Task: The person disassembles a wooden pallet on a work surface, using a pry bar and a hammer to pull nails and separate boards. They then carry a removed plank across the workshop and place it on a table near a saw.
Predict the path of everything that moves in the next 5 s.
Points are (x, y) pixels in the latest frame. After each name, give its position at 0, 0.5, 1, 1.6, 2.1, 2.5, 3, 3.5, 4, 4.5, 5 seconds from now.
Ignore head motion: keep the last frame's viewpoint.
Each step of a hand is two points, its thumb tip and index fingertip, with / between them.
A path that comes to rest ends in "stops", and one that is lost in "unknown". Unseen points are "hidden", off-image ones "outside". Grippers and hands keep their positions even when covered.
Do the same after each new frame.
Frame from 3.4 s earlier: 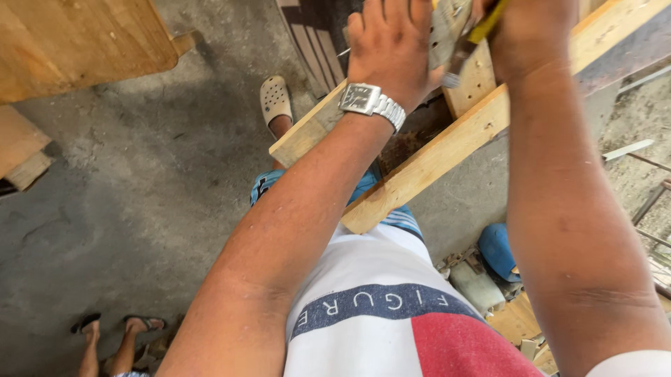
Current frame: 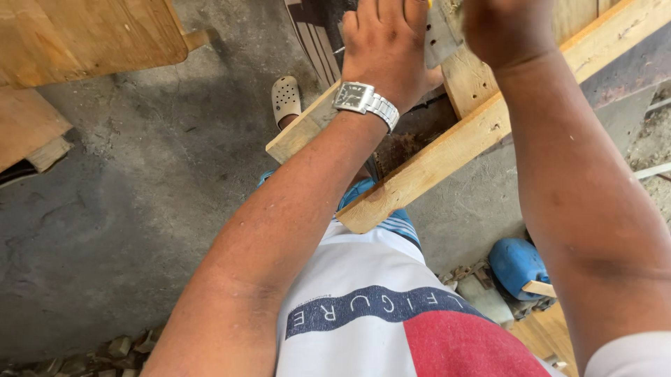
claw hammer with yellow and black handle: hidden (501, 25) (504, 152) (400, 133) (430, 79) (447, 79) (517, 70) (644, 100) (552, 88) (496, 53) (505, 176)
wooden pallet frame with long boards: (503, 63) (503, 63) (503, 63) (503, 63) (503, 63) (503, 63) (503, 63) (503, 63) (518, 55) (512, 53) (512, 69)
black and yellow screwdriver: (404, 16) outside outside outside stops
left hand: (434, 67)/outside (448, 37)/outside unknown

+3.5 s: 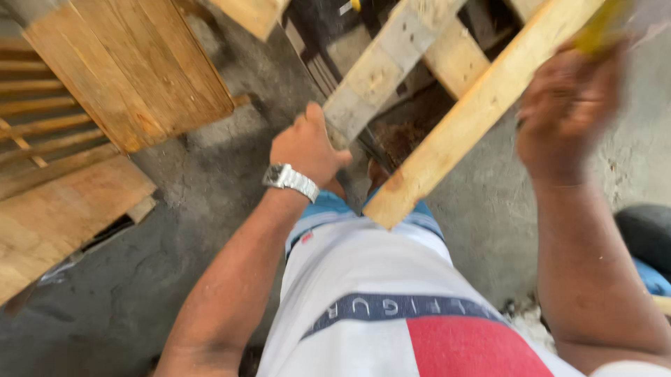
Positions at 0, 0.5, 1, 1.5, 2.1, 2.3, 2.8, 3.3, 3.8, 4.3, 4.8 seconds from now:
claw hammer with yellow and black handle: (598, 31) (519, 49) (466, 38) (522, 149) (587, 123) outside (624, 117) (564, 113) (538, 74) (533, 55) (635, 44)
wooden pallet frame with long boards: (482, 29) (476, 30) (474, 31) (481, 45) (543, 38) (539, 48) (560, 22) (565, 19) (540, 21) (531, 25) (528, 12)
short wooden plank with nail holes: (456, 58) (451, 57) (444, 57) (450, 56) (495, 51) (497, 59) (499, 52) (498, 59) (489, 63) (484, 64) (480, 60)
left hand: (346, 155)/(315, 122) (336, 151)/(307, 116) (335, 147)/(303, 108) (394, 201)/(364, 173) (416, 200)/(386, 188) (419, 200)/(390, 193) (410, 198)/(386, 192) (405, 201)/(384, 194) (399, 198)/(378, 194) (399, 195)/(376, 188) (351, 140)/(322, 78)
right hand: (539, 72)/(534, 62) (506, 65)/(513, 67) (479, 75)/(492, 78) (528, 176)/(532, 172) (617, 142)/(620, 144) outside (620, 141)/(618, 139) (584, 148)/(594, 141) (575, 118)/(580, 117) (558, 105)/(563, 105) (603, 136)/(602, 120)

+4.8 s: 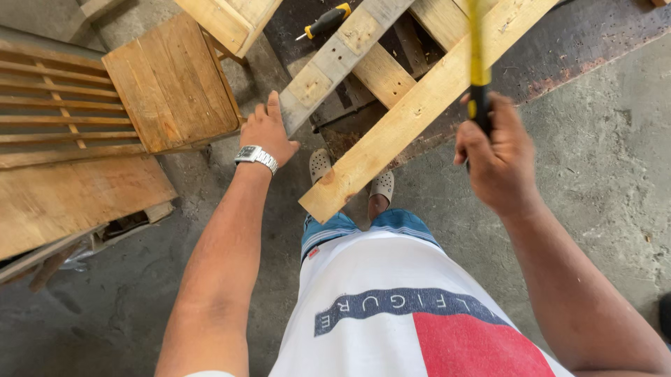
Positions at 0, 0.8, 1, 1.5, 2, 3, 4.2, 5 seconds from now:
claw hammer with yellow and black handle: (478, 58) (440, 61) (419, 80) (436, 59) (500, 67) (378, 124) (404, 260) (479, 194)
wooden pallet frame with long boards: (419, 42) (417, 39) (409, 41) (422, 32) (423, 28) (411, 68) (372, 37) outside
short wooden plank with nail holes: (385, 76) (385, 79) (395, 94) (446, 87) (442, 91) (269, 127) (269, 127) (430, 153)
left hand: (297, 142)/(270, 87) (279, 131)/(259, 77) (278, 132)/(256, 75) (280, 137)/(247, 68) (285, 141)/(253, 85) (314, 145)/(294, 135) (274, 72)/(267, 43) (344, 169)/(382, 131)
right hand: (472, 134)/(473, 122) (453, 111)/(471, 122) (446, 103)/(460, 107) (456, 105)/(471, 108) (487, 127)/(483, 133) (350, 155)/(350, 158) (369, 290)/(369, 291) (455, 235)/(464, 231)

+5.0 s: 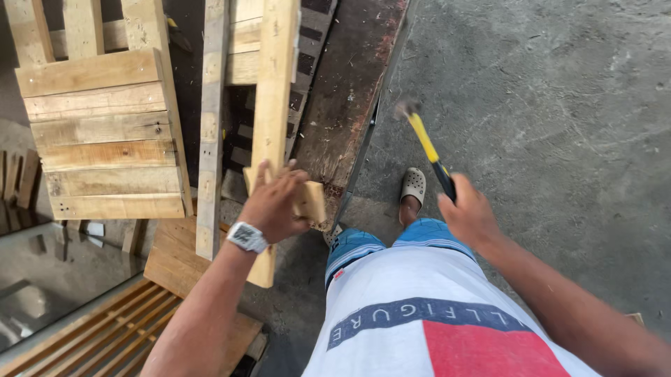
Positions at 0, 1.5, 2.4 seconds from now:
short wooden plank with nail holes: (285, 194) outside hidden
left hand: (308, 225)/(306, 178) (660, 167)/(653, 160) outside
right hand: (441, 197)/(448, 185) (557, 358)/(547, 363) outside

